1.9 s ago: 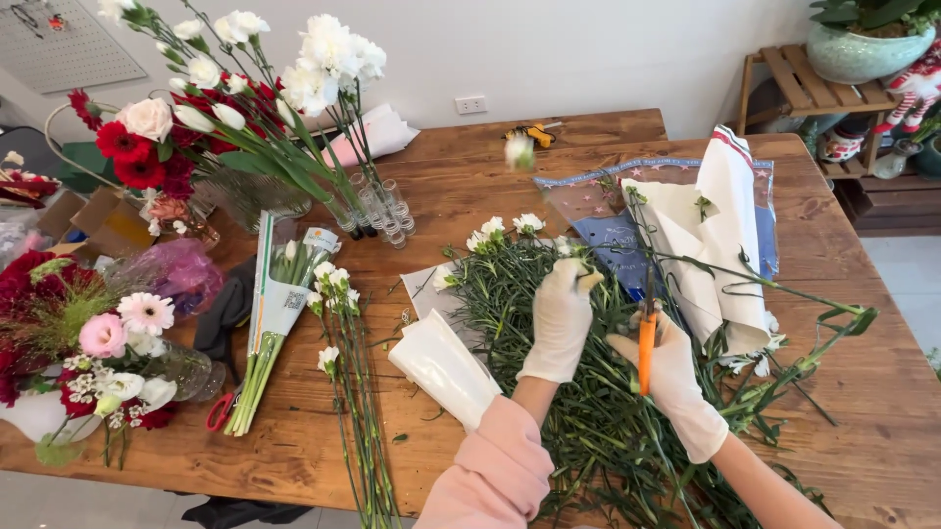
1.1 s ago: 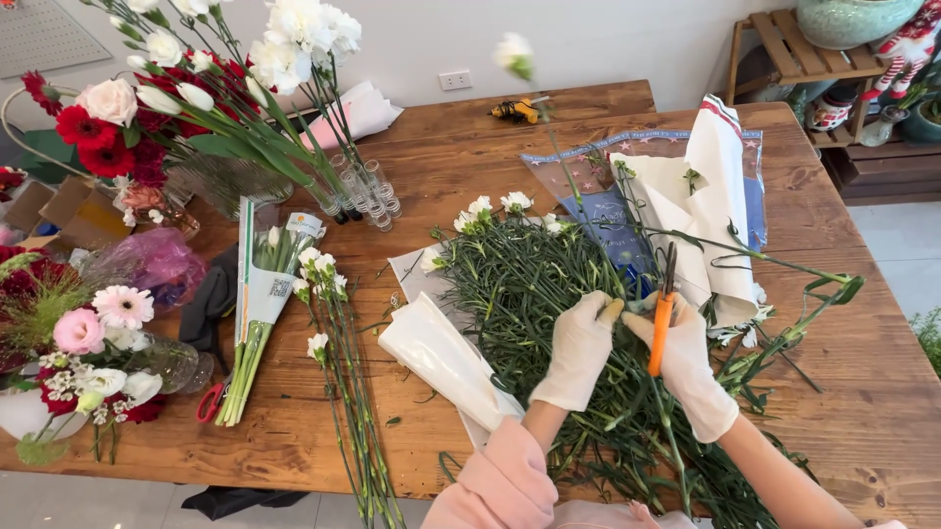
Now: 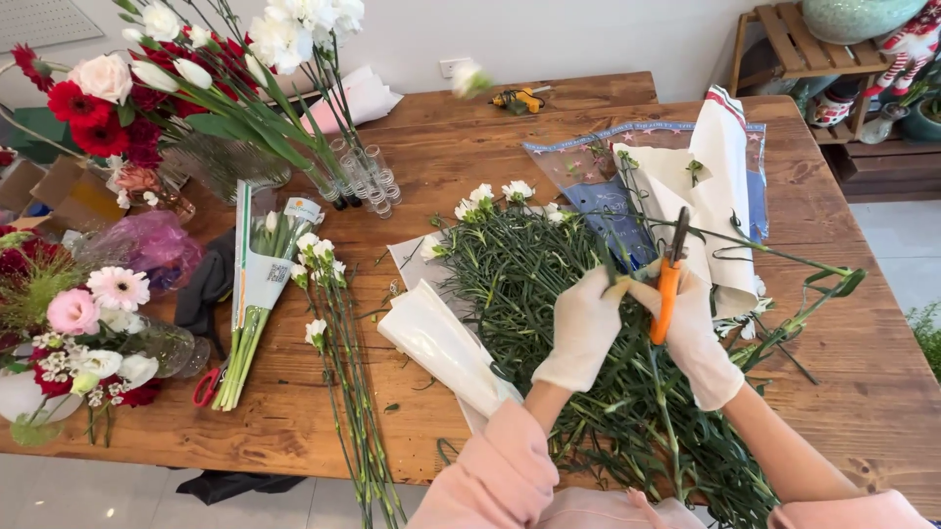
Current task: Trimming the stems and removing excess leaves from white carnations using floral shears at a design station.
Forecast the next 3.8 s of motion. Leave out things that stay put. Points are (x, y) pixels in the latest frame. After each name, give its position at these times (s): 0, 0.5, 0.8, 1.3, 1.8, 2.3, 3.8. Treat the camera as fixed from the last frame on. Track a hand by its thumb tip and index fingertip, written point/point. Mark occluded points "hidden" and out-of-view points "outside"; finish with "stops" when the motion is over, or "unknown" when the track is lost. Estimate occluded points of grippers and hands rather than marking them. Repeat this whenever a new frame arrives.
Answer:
orange-handled floral shears: (669, 279) (697, 254) (719, 213) (679, 192) (702, 157) (702, 156) (777, 129)
long-stemmed white carnation: (625, 282) (650, 246) (678, 209) (649, 218) (669, 202) (665, 192) (732, 190)
left hand: (623, 281)/(627, 286) (648, 308)/(652, 305) (619, 352)/(626, 349) (671, 274)/(659, 270) (673, 299)/(665, 287) (603, 324)/(612, 338) (608, 353)/(578, 298)
right hand: (624, 291)/(646, 277) (648, 259)/(669, 247) (660, 235)/(687, 219) (631, 214)/(662, 197) (651, 167)/(685, 160) (654, 163)/(678, 153) (746, 129)/(769, 110)

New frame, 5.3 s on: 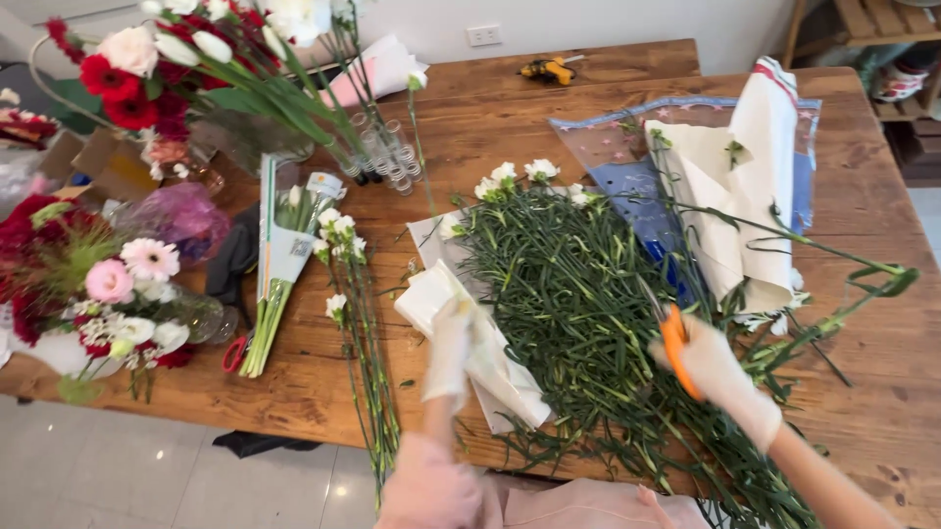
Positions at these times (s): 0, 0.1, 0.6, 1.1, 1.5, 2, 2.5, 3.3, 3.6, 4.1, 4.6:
orange-handled floral shears: (670, 332) (650, 300) (593, 299) (688, 240) (697, 288) (665, 225) (675, 238) (667, 269) (678, 258) (656, 284) (663, 260)
long-stemmed white carnation: (438, 250) (413, 282) (368, 368) (373, 358) stops
long-stemmed white carnation: hidden hidden hidden hidden (567, 280) (618, 234) (634, 237) (616, 254) (633, 252) (618, 265) (618, 260)
left hand: (471, 301)/(474, 294) (429, 341)/(432, 330) (361, 432)/(351, 428) (532, 258)/(536, 263) (568, 244)/(561, 248) (589, 166)/(586, 160) (601, 236)/(597, 220) (615, 222)/(602, 221) (630, 260)/(633, 276) (629, 294)/(622, 312) (617, 253)/(623, 247)
right hand: (651, 342)/(664, 349) (641, 299)/(646, 303) (605, 302)/(606, 287) (682, 260)/(690, 253) (696, 295)/(711, 272) (620, 242)/(638, 229) (628, 249)/(651, 237) (619, 278)/(640, 256) (639, 260)/(660, 248) (620, 277)/(642, 262) (621, 263)/(642, 246)

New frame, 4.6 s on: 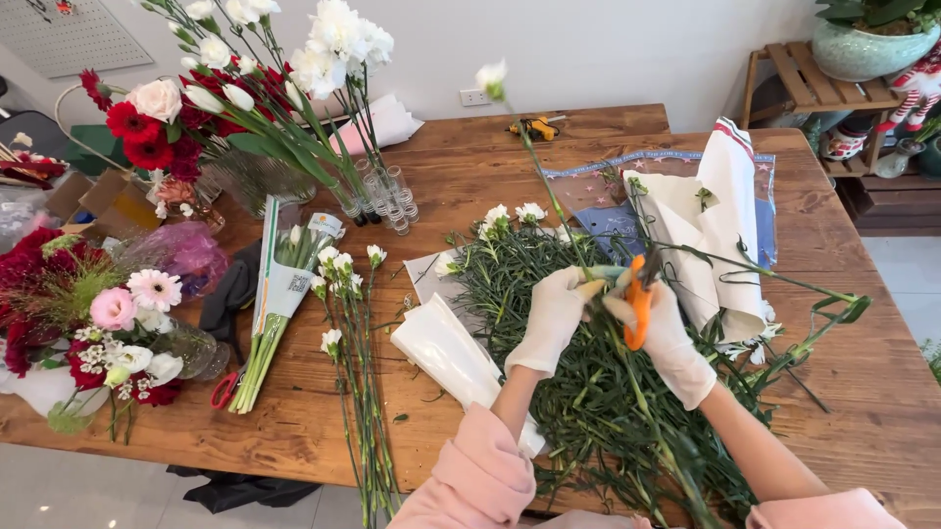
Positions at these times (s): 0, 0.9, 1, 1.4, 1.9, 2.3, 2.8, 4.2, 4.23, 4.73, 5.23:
orange-handled floral shears: (640, 294) (660, 235) (653, 242) (663, 213) (685, 195) (672, 239) (707, 200) (724, 196) (724, 195) (695, 196) (754, 185)
long-stemmed white carnation: (600, 294) (622, 238) (619, 237) (631, 227) (649, 222) (638, 246) (668, 209) (689, 221) (690, 220) (692, 196) (725, 211)
left hand: (599, 287)/(604, 283) (620, 286)/(622, 288) (609, 292)/(613, 297) (615, 280)/(603, 279) (664, 313)/(631, 278) (629, 294)/(637, 295) (625, 300)/(616, 283) (625, 319)/(619, 303) (620, 320)/(615, 310) (663, 279)/(629, 268) (597, 301)/(602, 317)
right hand: (602, 296)/(621, 281) (609, 249)/(625, 222) (602, 253)/(619, 230) (620, 224)/(640, 196) (638, 203)/(669, 182) (617, 250)/(639, 239) (652, 219)/(669, 196) (681, 195)/(701, 177) (683, 195)/(705, 177) (667, 206)/(680, 185) (709, 190)/(723, 174)

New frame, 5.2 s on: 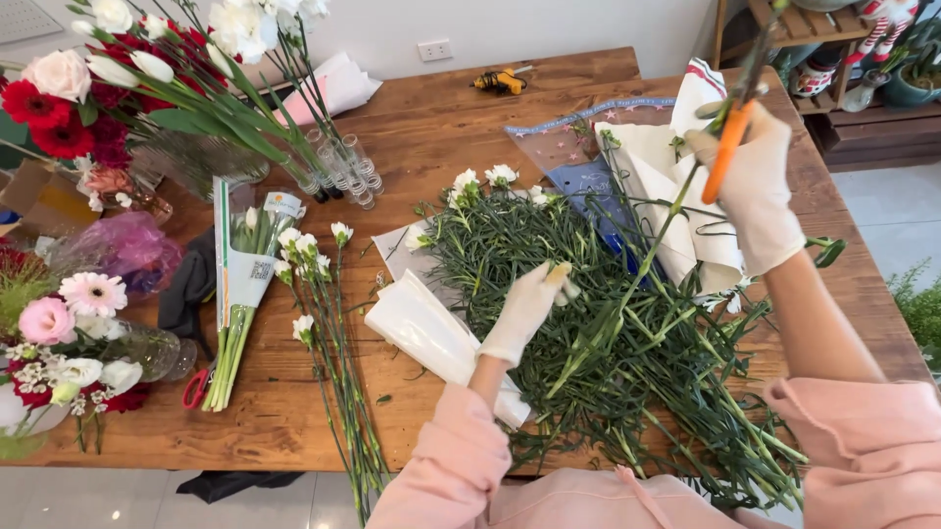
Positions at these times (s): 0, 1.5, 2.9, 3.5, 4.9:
orange-handled floral shears: (732, 129) (800, 88) (695, 390) (689, 372) (665, 314)
long-stemmed white carnation: (703, 159) (746, 177) (557, 270) (561, 264) (464, 297)
left hand: (574, 265)/(581, 281) (603, 325)/(575, 256) (562, 258)/(567, 252) (563, 240)/(562, 245) (463, 278)/(466, 268)
right hand: (686, 138)/(700, 118) (750, 86)/(766, 55) (654, 371)/(678, 371) (663, 365)/(642, 352) (661, 316)/(667, 298)

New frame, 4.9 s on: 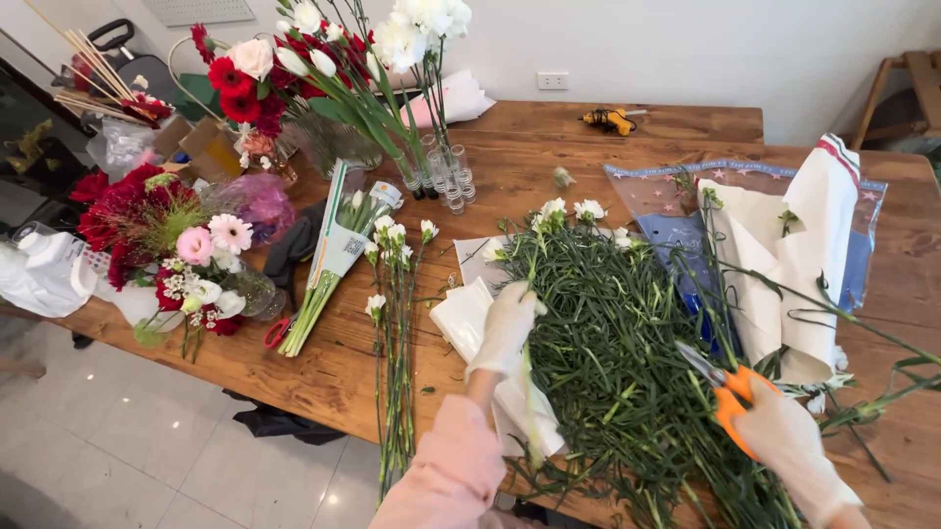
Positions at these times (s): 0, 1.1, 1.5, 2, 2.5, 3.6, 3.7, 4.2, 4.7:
orange-handled floral shears: (728, 389) (665, 305) (739, 311) (723, 308) (673, 318) (783, 272) (781, 264) (742, 236) (761, 223)
long-stemmed white carnation: (526, 316) (389, 365) hidden hidden hidden hidden hidden hidden hidden
long-stemmed white carnation: hidden (664, 332) (703, 301) (679, 299) (634, 306) (720, 307) (723, 290) (708, 288) (715, 278)
left hand: (530, 298)/(535, 290) (425, 367)/(428, 352) (654, 251)/(641, 224) (670, 257)/(644, 282) (621, 305)/(611, 318) (711, 328)/(713, 327) (697, 337)/(701, 342) (710, 295)/(708, 309) (716, 313)/(685, 276)
right hand: (723, 390)/(734, 373) (665, 308)/(675, 300) (693, 327)/(709, 306) (713, 303)/(718, 283) (659, 324)/(660, 321) (699, 273)/(730, 261) (706, 268)/(739, 253) (687, 279)/(719, 255) (686, 258)/(725, 239)

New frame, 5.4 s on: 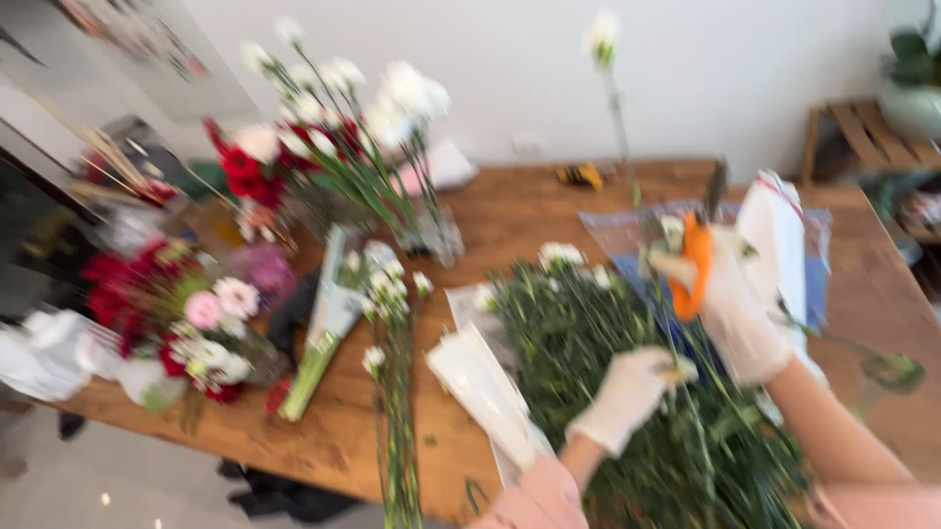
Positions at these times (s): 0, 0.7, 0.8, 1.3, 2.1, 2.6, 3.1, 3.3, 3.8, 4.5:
orange-handled floral shears: (697, 250) (708, 245) (705, 247) (733, 228) (781, 208) (779, 217) (778, 212) (797, 206) (789, 216) (840, 197)
long-stemmed white carnation: (657, 287) (668, 280) (667, 281) (684, 292) (710, 278) (714, 298) (714, 284) (721, 280) (713, 284) (743, 267)
left hand: (690, 373)/(686, 366) (667, 364)/(673, 349) (698, 373)/(691, 338) (671, 363)/(678, 381) (608, 402)/(610, 402) (692, 395)/(697, 358) (697, 401)/(684, 370) (660, 393)/(657, 400) (668, 371)/(689, 402) (647, 366)/(667, 351)
right hand: (648, 261)/(665, 252) (656, 252)/(664, 240) (653, 252)/(667, 241) (677, 229)/(689, 224) (720, 209)/(728, 215) (721, 215)/(740, 215) (729, 207)/(751, 208) (742, 208)/(763, 204) (735, 207)/(749, 210) (784, 182)/(801, 185)

